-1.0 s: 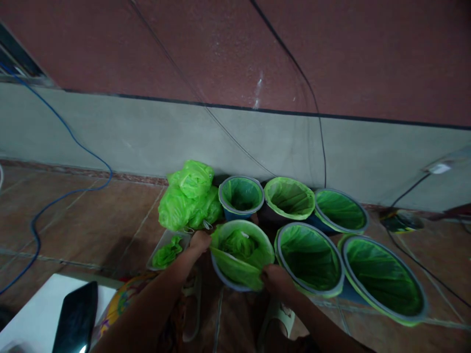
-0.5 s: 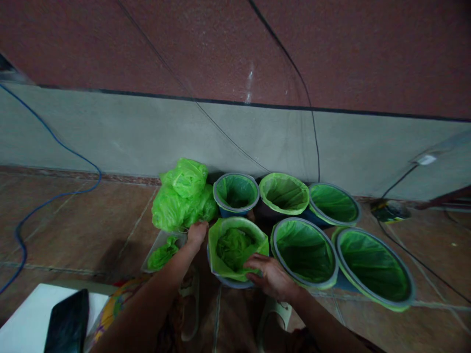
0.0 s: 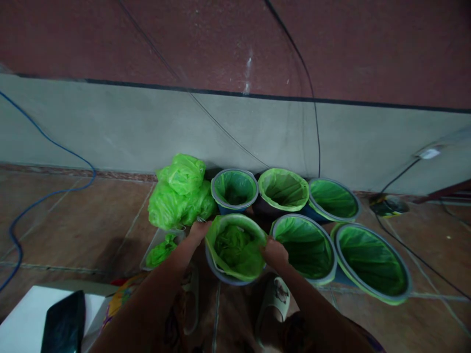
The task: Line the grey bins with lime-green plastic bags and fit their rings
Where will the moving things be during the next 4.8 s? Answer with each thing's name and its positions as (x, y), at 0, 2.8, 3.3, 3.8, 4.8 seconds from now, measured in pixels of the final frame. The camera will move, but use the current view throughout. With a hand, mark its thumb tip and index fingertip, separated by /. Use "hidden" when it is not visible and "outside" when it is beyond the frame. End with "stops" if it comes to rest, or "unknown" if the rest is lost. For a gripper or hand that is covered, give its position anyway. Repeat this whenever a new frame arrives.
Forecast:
left hand: (211, 224)/(211, 231) (229, 247)/(237, 231) (228, 240)/(232, 241) (225, 234)/(227, 238) (250, 232)/(254, 233)

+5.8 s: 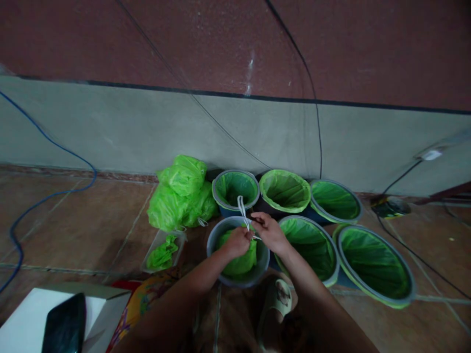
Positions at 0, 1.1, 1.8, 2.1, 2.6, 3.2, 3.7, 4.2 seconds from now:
left hand: (251, 234)/(252, 245) (245, 234)/(249, 234) (244, 228)/(245, 233) (237, 227)/(236, 234) (249, 228)/(248, 228) (249, 227)/(249, 234) (244, 221)/(245, 227) (242, 232)/(244, 221)
right hand: (251, 225)/(249, 219) (247, 234)/(242, 236) (259, 224)/(254, 227) (270, 226)/(265, 229) (252, 222)/(261, 234) (250, 236)/(244, 228) (248, 231)/(243, 221) (243, 235)/(246, 234)

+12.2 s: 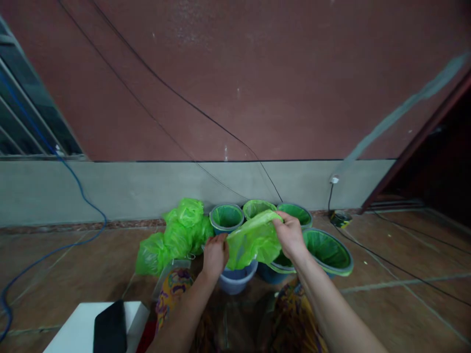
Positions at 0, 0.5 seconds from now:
lime-green plastic bag: (252, 241) (246, 251)
left hand: (226, 244)/(230, 237) (183, 227)/(186, 225)
right hand: (270, 219)/(265, 218) (289, 242)/(285, 236)

